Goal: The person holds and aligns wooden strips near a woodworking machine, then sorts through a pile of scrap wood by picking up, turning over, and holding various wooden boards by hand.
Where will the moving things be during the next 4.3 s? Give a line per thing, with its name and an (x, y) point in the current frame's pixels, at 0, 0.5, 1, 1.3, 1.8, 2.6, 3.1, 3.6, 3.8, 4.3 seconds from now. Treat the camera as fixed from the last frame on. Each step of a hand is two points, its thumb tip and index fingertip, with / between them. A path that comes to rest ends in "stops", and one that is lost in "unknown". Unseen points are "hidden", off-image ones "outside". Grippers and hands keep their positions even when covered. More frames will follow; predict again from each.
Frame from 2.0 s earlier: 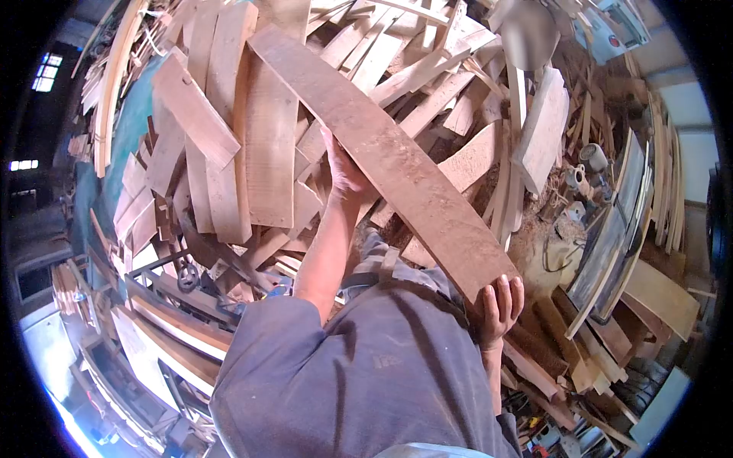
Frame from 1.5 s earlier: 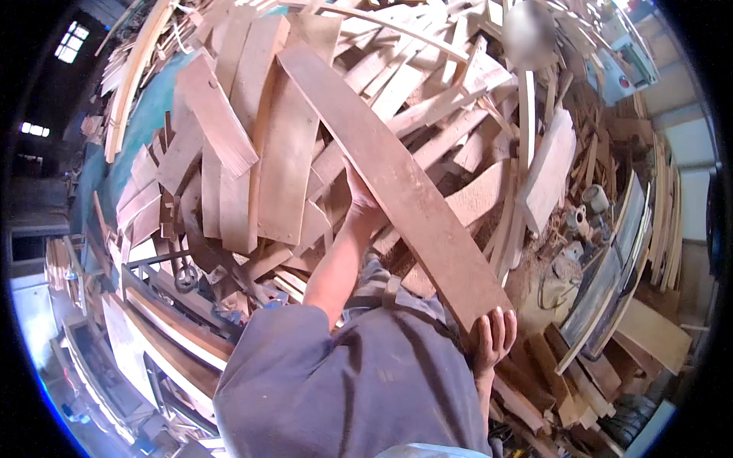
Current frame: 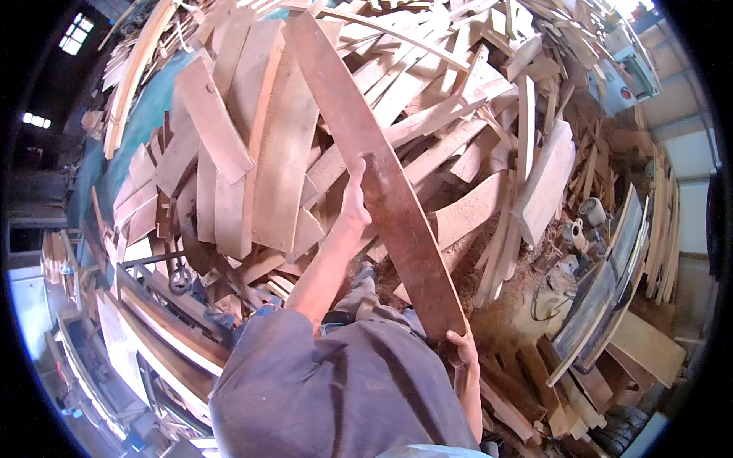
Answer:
long reddish-brown plank: (378, 177) (295, 110) (255, 104) (234, 113) (208, 123) (215, 95) stops
long dusty pale plank: (401, 133) (401, 133) (401, 133) (401, 133) (401, 133) (401, 133) (401, 133) (401, 133) (341, 105) (344, 118)
short pale wood block: (397, 96) (397, 96) (397, 96) (397, 96) (397, 96) (397, 96) (397, 96) (397, 96) (397, 96) (391, 112)
left hand: (361, 161)/(377, 160) (293, 153)/(306, 151) (286, 213)/(299, 210) (244, 223)/(252, 225) (201, 218)/(183, 231) (254, 129)/(230, 109) (244, 128)/(227, 106) (246, 130)/(229, 106) (244, 130)/(230, 105) (238, 127)/(226, 101)
right hand: (448, 333)/(452, 310) (358, 212)/(357, 209) (337, 240)/(336, 236) (435, 290)/(434, 290) (442, 311)/(449, 302) (385, 252)/(388, 249) (351, 202)/(353, 199) (328, 180)/(331, 186) (321, 174)/(324, 178) (327, 179)/(331, 182)

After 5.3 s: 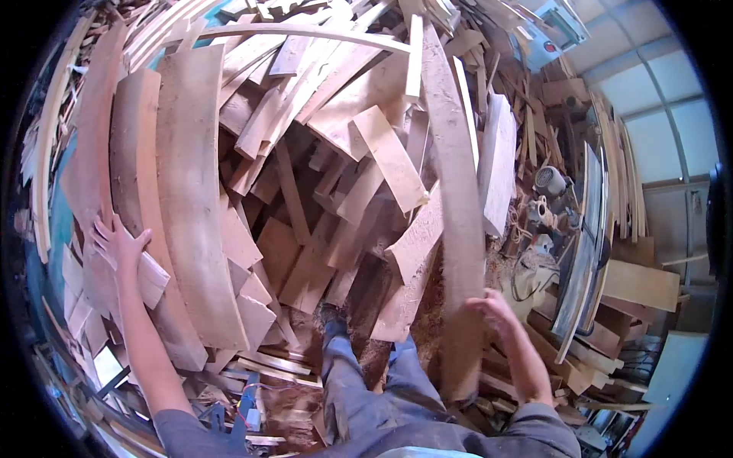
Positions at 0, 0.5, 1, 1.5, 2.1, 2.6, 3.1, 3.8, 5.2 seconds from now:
long dusty pale plank: (458, 195) (477, 156) (468, 191) (468, 242) (479, 238) (515, 227) (523, 237) (482, 223) (473, 193)
left hand: (144, 238)/(110, 213) (139, 239)/(108, 213) (429, 300)/(429, 300) (486, 297)/(483, 296) (498, 299)/(492, 292) (526, 297)/(522, 292) (515, 290)/(538, 297) (508, 326)/(506, 320) (469, 340)/(451, 327)
right hand: (468, 302)/(468, 298) (512, 301)/(515, 287) (489, 308)/(497, 285) (513, 370)/(520, 360) (498, 401)/(494, 388) (537, 423)/(537, 406) (556, 405)/(559, 397) (508, 392)/(513, 377) (485, 379)/(481, 366)

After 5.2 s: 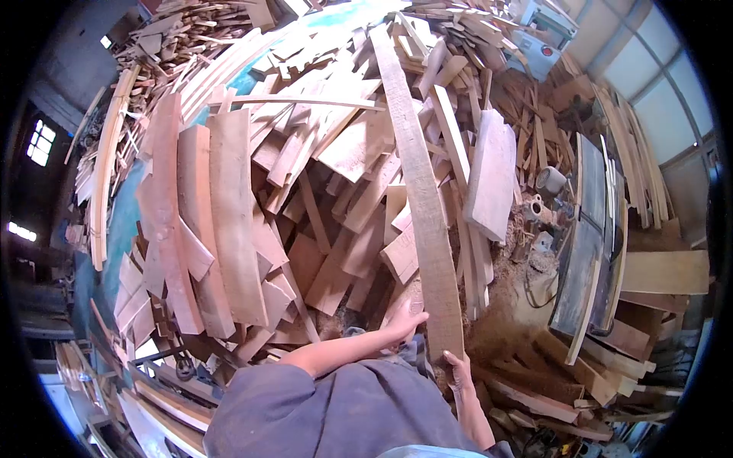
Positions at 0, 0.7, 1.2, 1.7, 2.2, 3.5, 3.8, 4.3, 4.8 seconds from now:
long dusty pale plank: (421, 189) (321, 131) (274, 130) (212, 141) stops
short wide light board: (357, 144) (357, 144) (357, 144) (357, 144) (357, 144) (346, 242) (370, 270) (414, 244) (425, 261)
left hand: (426, 312)/(414, 303) (341, 220)/(344, 218) (245, 194)/(249, 192) (234, 187)/(221, 177) (202, 239)/(183, 221) (303, 260)/(303, 258) (357, 291)/(366, 285) (431, 273)/(429, 273) (392, 308)/(400, 310)
right hand: (446, 354)/(447, 344) (350, 218)/(344, 222) (441, 337)/(440, 338) (431, 359)/(429, 359) (368, 252)/(366, 256) (384, 292)/(379, 295) (411, 329)/(412, 332) (431, 303)/(439, 291) (447, 291)/(451, 284)

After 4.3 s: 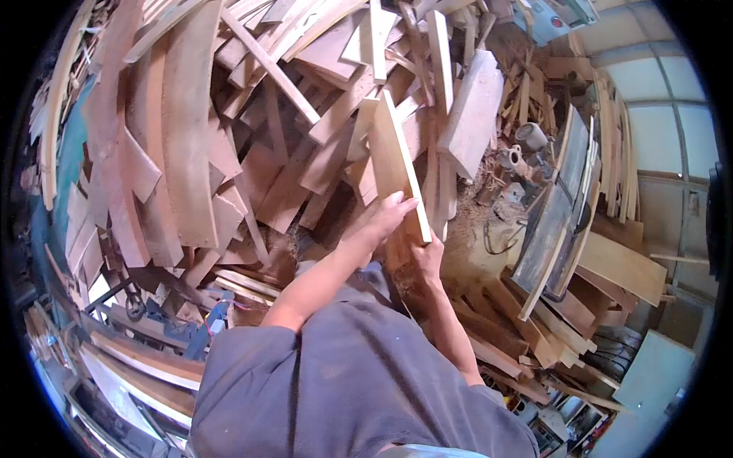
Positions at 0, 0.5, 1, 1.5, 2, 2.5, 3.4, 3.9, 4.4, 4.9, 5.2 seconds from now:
short wide light board: (397, 166) (406, 186) (401, 189) (397, 174) (406, 186) (412, 189) (367, 192) (381, 207) (373, 197) (349, 207) (348, 208)
left hand: (414, 202)/(409, 201) (361, 235)/(369, 238) (368, 237)/(374, 243) (362, 232)/(372, 243) (376, 239)/(377, 244) (374, 238)/(376, 245) (359, 251)/(359, 254) (351, 240)/(357, 247) (347, 245)/(356, 251) (343, 251)/(344, 258) (340, 251)/(341, 257)
right hand: (408, 235)/(418, 223) (429, 225)/(432, 217) (402, 238)/(403, 237) (382, 227)/(395, 218) (409, 240)/(406, 242) (405, 237)/(408, 233) (389, 248)/(393, 238) (400, 239)/(400, 236) (388, 256)/(390, 241) (370, 269)/(376, 245) (370, 266)/(375, 247)

